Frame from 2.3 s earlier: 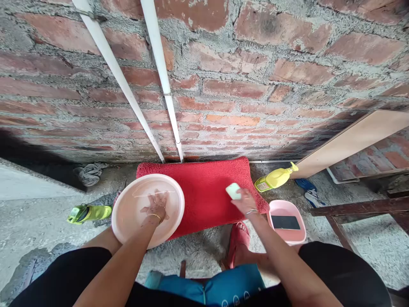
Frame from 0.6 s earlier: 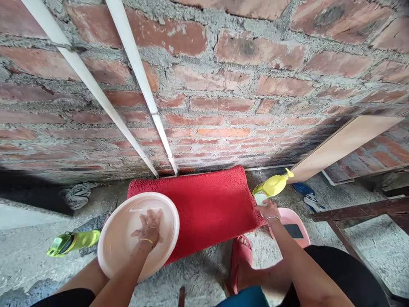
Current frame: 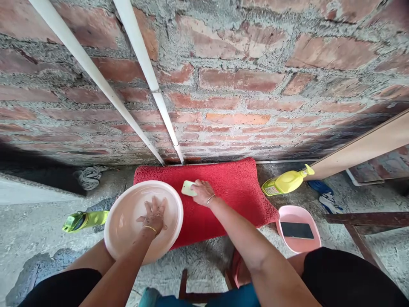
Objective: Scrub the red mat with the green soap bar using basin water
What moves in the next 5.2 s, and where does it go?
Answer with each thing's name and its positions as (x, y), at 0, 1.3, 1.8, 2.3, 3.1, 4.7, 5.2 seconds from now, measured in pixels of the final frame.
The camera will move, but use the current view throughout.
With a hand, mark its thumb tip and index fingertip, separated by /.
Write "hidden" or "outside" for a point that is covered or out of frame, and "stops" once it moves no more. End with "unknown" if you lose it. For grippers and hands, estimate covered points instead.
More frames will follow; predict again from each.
green soap bar: (189, 188) (256, 167) (193, 213) (265, 210) hidden (248, 210) (250, 216)
left hand: (165, 226)/(165, 200) (164, 227)/(165, 200) (163, 227)/(165, 199) (163, 226)/(166, 203) (164, 225)/(167, 214) (170, 226)/(161, 206) (166, 230)/(162, 207)
right hand: (194, 198)/(190, 190) (250, 172)/(255, 168) (199, 224)/(198, 214) (260, 219)/(266, 213) unknown

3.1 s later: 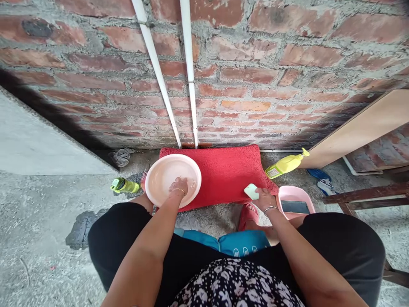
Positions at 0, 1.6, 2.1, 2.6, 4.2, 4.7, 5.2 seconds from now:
green soap bar: hidden (252, 181) (253, 186) (261, 184) (235, 185) stops

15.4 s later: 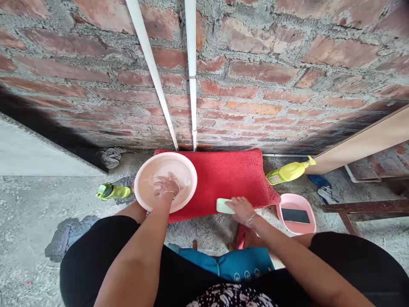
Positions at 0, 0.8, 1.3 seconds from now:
green soap bar: (225, 206) (213, 185) (214, 189)
left hand: (180, 186)/(167, 173) (177, 193)/(173, 179) (180, 190)/(181, 180)
right hand: (235, 215)/(227, 203) (220, 194)/(216, 184) (220, 201)/(217, 188)

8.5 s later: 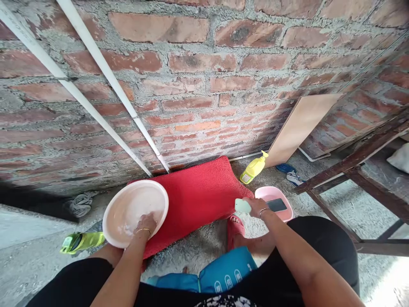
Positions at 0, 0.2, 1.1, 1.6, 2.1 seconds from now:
green soap bar: (242, 206) (252, 208) (215, 211) (246, 196) (203, 211)
right hand: (252, 213)/(243, 201) (262, 216)/(252, 202) (224, 219)/(217, 209) (247, 202)/(249, 196) (212, 219)/(206, 209)

